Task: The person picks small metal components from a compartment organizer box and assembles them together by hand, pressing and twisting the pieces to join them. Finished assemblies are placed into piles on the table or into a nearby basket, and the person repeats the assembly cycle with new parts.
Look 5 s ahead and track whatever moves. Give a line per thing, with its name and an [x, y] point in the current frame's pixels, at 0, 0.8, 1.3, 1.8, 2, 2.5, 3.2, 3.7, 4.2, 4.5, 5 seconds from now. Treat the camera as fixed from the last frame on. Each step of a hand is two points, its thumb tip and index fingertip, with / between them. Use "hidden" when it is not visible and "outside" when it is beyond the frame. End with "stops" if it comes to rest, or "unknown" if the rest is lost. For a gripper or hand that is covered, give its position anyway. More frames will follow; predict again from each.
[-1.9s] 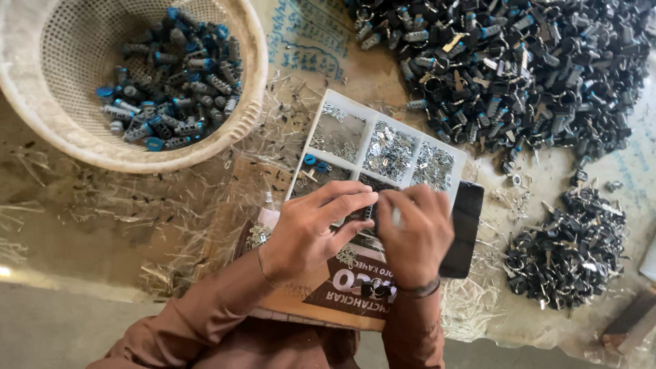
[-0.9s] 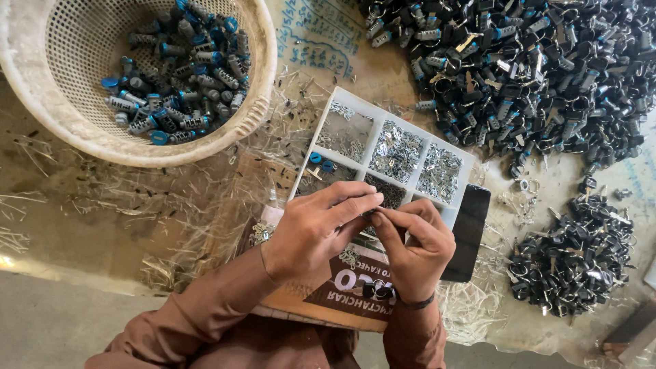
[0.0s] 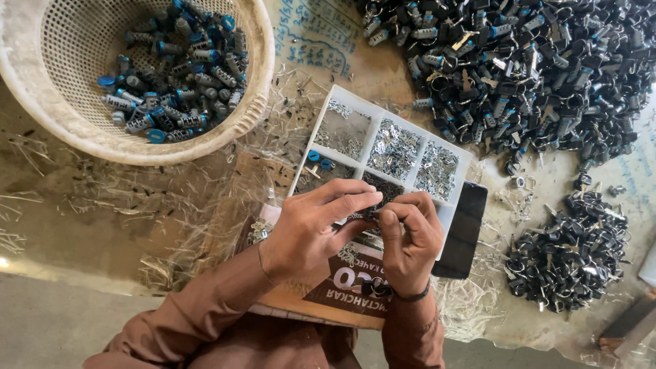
right hand: [384, 209]/[384, 213] [383, 213]/[381, 212] [382, 217]/[390, 210] [391, 196]/[397, 196] [387, 209]/[387, 209] [379, 212]/[383, 210] [378, 203]/[381, 193] [387, 204]/[389, 204] [384, 206]/[386, 204] [378, 209]/[384, 205] [380, 213]/[381, 205]

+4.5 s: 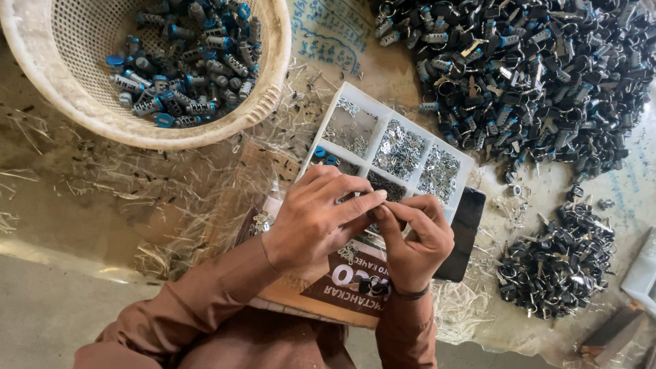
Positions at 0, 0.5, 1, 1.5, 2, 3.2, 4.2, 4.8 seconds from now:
gray lock cylinder with blue cap: [372, 213] [374, 208] [374, 230] [374, 253] [274, 258] [283, 326] [316, 357] [306, 336]
left hand: [369, 219]/[382, 195] [368, 218]/[380, 189] [362, 213]/[382, 194] [369, 267]/[380, 239] [290, 278]/[267, 241] [283, 340]/[284, 307] outside/[320, 345] [303, 353]/[308, 320]
right hand: [382, 207]/[388, 203] [383, 211]/[385, 204] [377, 216]/[382, 213] [387, 253]/[390, 231] [268, 333]/[281, 306] [288, 352]/[288, 345] [321, 344]/[328, 329] [296, 341]/[305, 328]

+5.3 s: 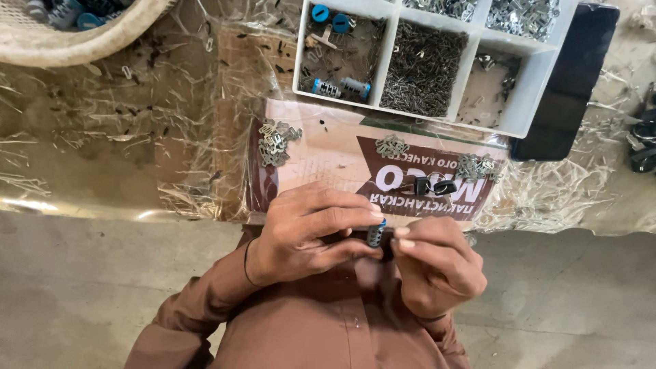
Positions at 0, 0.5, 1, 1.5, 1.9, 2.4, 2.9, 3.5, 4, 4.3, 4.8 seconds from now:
gray lock cylinder with blue cap: [376, 234] [376, 234] [334, 235] [282, 216] [348, 233] [362, 229] [359, 216] [361, 215] [367, 223] [369, 221] [380, 238]
left hand: [372, 252]/[375, 215] [368, 246]/[381, 215] [335, 257]/[326, 218] [295, 239]/[268, 196] [348, 256]/[342, 216] [360, 247]/[359, 211] [362, 238]/[358, 198] [361, 238]/[358, 198] [368, 243]/[365, 205] [358, 229]/[366, 200] [375, 259]/[380, 224]
right hand: [393, 234]/[407, 234] [396, 230]/[421, 229] [345, 230]/[356, 199] [311, 219]/[315, 179] [377, 220]/[387, 215] [375, 223]/[380, 225] [368, 209]/[399, 171] [393, 241]/[398, 236] [377, 226]/[392, 224] [383, 218]/[386, 219] [401, 233]/[413, 225]

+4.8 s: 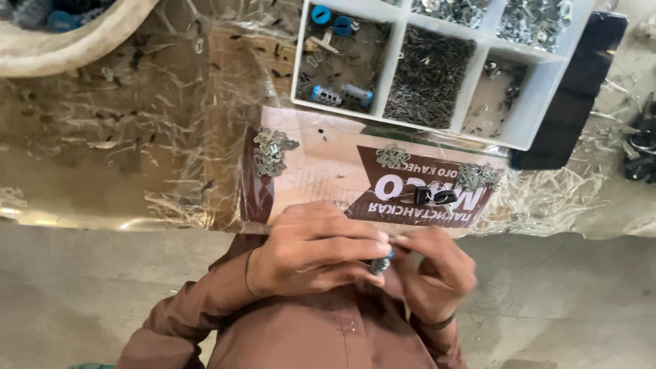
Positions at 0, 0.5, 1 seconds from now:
gray lock cylinder with blue cap: [381, 261] [369, 233] [385, 246]
left hand: [375, 281]/[383, 249] [371, 255]/[365, 215] [386, 268]/[386, 228]
right hand: [399, 244]/[411, 237] [402, 238]/[473, 202] [412, 240]/[440, 230]

